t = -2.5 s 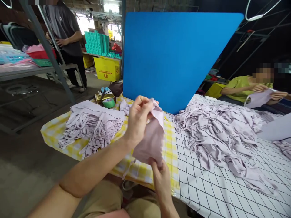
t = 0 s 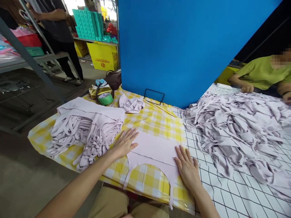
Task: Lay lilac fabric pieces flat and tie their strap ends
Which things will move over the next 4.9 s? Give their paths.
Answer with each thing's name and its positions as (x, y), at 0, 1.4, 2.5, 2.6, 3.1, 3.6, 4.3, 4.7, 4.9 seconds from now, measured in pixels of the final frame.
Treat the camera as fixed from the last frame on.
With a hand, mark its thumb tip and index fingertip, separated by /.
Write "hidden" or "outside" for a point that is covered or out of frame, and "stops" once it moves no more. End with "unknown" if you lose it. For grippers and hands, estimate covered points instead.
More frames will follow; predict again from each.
left hand: (137, 144)/(139, 134) (165, 174)/(168, 160) (166, 173)/(168, 160) (173, 173)/(178, 162) (178, 179)/(182, 164) (178, 181)/(182, 164) (190, 186)/(188, 188) (177, 180)/(174, 185) (172, 179)/(168, 183)
right hand: (175, 157)/(174, 148) outside outside outside unknown

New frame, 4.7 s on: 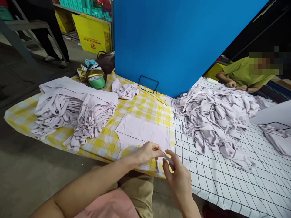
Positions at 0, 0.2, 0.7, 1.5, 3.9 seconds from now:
left hand: (164, 154)/(161, 158) (159, 154)/(156, 157) (152, 143)/(151, 144) (154, 140)/(154, 141) unknown
right hand: (165, 160)/(163, 155) (162, 157)/(157, 155) (158, 141)/(157, 145) (160, 141)/(157, 144) unknown

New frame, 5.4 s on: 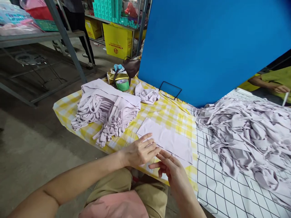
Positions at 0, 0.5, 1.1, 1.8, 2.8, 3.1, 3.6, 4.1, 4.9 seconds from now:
left hand: (155, 153)/(159, 149) (156, 150)/(154, 153) (152, 150)/(149, 154) (151, 141)/(150, 144) (155, 138)/(154, 139) (155, 137)/(154, 139) (149, 138)/(153, 140) (149, 137)/(154, 140) (147, 122)/(144, 120)
right hand: (158, 153)/(152, 149) (157, 156)/(150, 152) (153, 158)/(156, 147) (158, 145)/(154, 145) (161, 140)/(156, 141) (160, 139)/(154, 139) (151, 160)/(151, 154) (140, 183)/(140, 168) (186, 141)/(190, 144)

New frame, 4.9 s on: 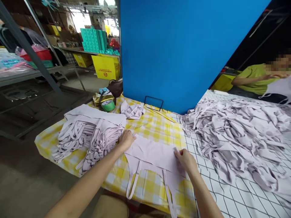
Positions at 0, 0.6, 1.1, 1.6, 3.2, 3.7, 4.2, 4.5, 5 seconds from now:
lilac fabric top with straps: (154, 157) (158, 159) (105, 136) (102, 119) (95, 116) stops
lilac fabric top with straps: hidden hidden hidden hidden (220, 119) (228, 168) (199, 169) (198, 169) (196, 168)
left hand: (135, 138)/(132, 136) (135, 142)/(134, 143) (48, 104)/(57, 107) (80, 105)/(82, 102) (112, 131)/(116, 121) (154, 167)/(155, 155) (149, 172)/(151, 160) (154, 172)/(156, 161) (164, 176)/(170, 172)
right hand: (176, 151)/(180, 155) (181, 154)/(183, 158) (145, 131)/(148, 136) (121, 113)/(123, 113) (248, 109)/(247, 109) (220, 139)/(214, 139) (206, 166)/(207, 163) (206, 167)/(206, 169) (201, 153)/(199, 157)

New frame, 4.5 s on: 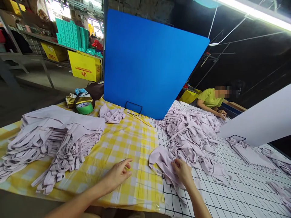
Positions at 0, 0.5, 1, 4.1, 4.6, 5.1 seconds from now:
lilac fabric top with straps: (167, 165) (166, 164) (165, 167) (134, 181) (129, 160) (130, 155)
left hand: (130, 172)/(133, 162) (139, 175)/(144, 170) (140, 164)/(145, 156) (96, 151)/(91, 154) (111, 142)/(115, 140) (116, 154)/(120, 144)
right hand: (173, 162)/(173, 164) (169, 151)/(168, 154) (162, 149)/(165, 155) (162, 163)/(163, 164) (149, 149)/(149, 151) (145, 155)/(145, 147)

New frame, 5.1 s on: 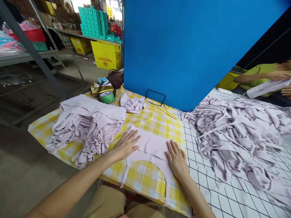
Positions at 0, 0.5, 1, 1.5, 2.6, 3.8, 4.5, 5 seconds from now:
left hand: (137, 146)/(141, 135) (137, 155)/(141, 143) (138, 145)/(139, 134) (144, 155)/(146, 142) (169, 190)/(175, 175) (164, 195)/(161, 198) (160, 162)/(162, 160) (161, 155)/(162, 156)
right hand: (168, 151)/(168, 142) (173, 156)/(172, 147) (167, 157)/(166, 146) (176, 192)/(172, 191) outside (164, 199)/(167, 187) (169, 163)/(165, 166) (167, 157)/(165, 161)

